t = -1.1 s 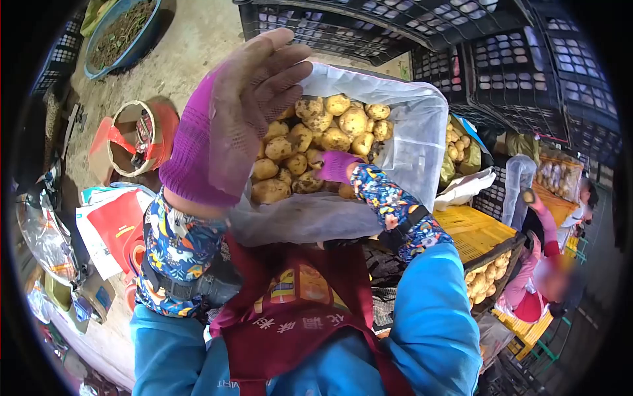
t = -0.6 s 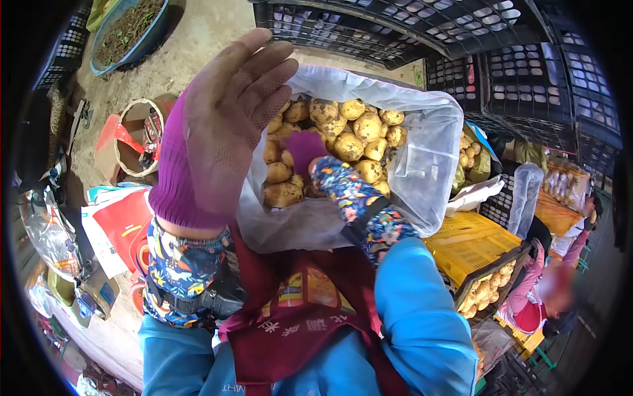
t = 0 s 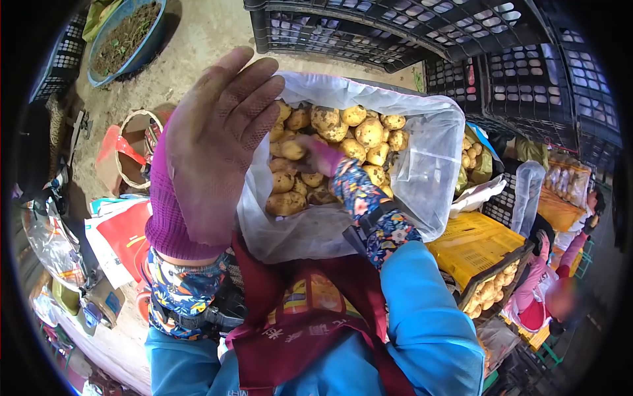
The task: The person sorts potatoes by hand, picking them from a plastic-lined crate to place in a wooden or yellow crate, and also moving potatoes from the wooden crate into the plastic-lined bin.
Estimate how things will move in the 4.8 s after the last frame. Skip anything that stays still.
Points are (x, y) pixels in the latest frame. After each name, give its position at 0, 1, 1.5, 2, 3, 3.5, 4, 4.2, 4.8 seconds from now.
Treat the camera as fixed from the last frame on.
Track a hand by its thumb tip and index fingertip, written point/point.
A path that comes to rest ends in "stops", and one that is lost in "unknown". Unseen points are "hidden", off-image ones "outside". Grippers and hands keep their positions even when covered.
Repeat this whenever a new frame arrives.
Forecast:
round yellow potato: hidden hidden (389, 174) (425, 212) (422, 215) (522, 301) (529, 281) (519, 266) (517, 304)
round yellow potato: hidden hidden hidden (415, 271) (415, 274) (506, 321) (506, 317) stops
left hand: (202, 76)/(244, 56) (227, 77)/(264, 59) (389, 181)/(380, 148) (428, 226)/(429, 193) (397, 189)/(402, 168) (360, 193)/(361, 179) (343, 248)/(351, 228) (346, 251)/(353, 230) (345, 253)/(355, 233)
right hand: (292, 148)/(286, 143) (270, 144)/(284, 122) (369, 204)/(406, 163) (426, 258)/(438, 205) (421, 257)/(448, 208) (523, 319)/(525, 301) (531, 282)/(534, 284) (524, 265)/(524, 264) (514, 318)/(516, 306)

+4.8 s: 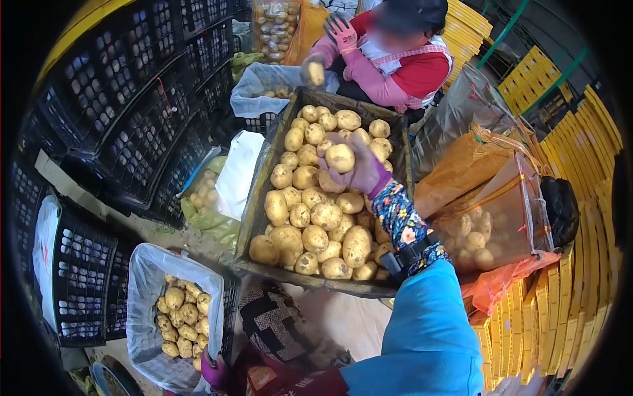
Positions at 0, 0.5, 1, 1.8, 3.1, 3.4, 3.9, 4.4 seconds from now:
round yellow potato: (340, 157) (345, 176) (583, 108) hidden hidden hidden hidden hidden
left hand: (220, 358)/(208, 347) (220, 361)/(206, 350) (221, 361)/(208, 350) (220, 363)/(206, 352) (220, 350)/(215, 347) (215, 346)/(210, 342) (217, 353)/(209, 345) (188, 342)/(176, 329)
right hand: (354, 135)/(332, 136) (357, 161)/(340, 157) (566, 98)/(585, 98) (329, 226)/(332, 203) (147, 203)/(142, 159) (49, 223)/(41, 191) (249, 214)/(258, 187) (205, 251)/(211, 219)

